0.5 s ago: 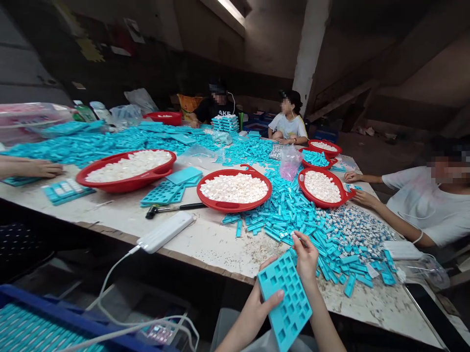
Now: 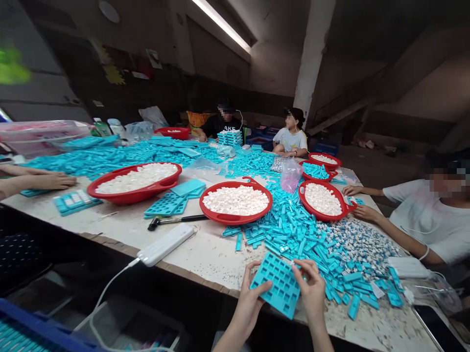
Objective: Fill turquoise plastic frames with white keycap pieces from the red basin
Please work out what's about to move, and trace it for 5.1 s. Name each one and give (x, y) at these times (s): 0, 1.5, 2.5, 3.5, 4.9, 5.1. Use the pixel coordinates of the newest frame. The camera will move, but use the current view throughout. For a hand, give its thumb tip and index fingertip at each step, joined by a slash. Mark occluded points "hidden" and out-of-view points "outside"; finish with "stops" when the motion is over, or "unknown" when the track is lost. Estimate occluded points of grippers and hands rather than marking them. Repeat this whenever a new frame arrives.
turquoise plastic frame with square holes: (278, 285) (283, 295) (282, 295) (280, 280) (285, 287) (287, 289)
small turquoise plastic piece: hidden hidden hidden hidden (297, 259) (284, 263)
left hand: (274, 279)/(260, 259) (282, 280)/(287, 265) (281, 268)/(285, 267) (277, 281)/(278, 263) (283, 276)/(285, 262) (284, 277)/(287, 264)
right hand: (294, 265)/(292, 261) (282, 270)/(278, 267) (284, 272)/(279, 266) (245, 234)/(244, 234) (290, 254)/(290, 243) (284, 263)/(282, 256)

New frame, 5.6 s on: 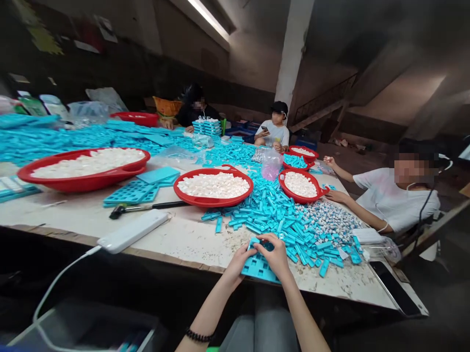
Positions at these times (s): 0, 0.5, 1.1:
small turquoise plastic piece: (255, 242) (261, 232) (254, 240)

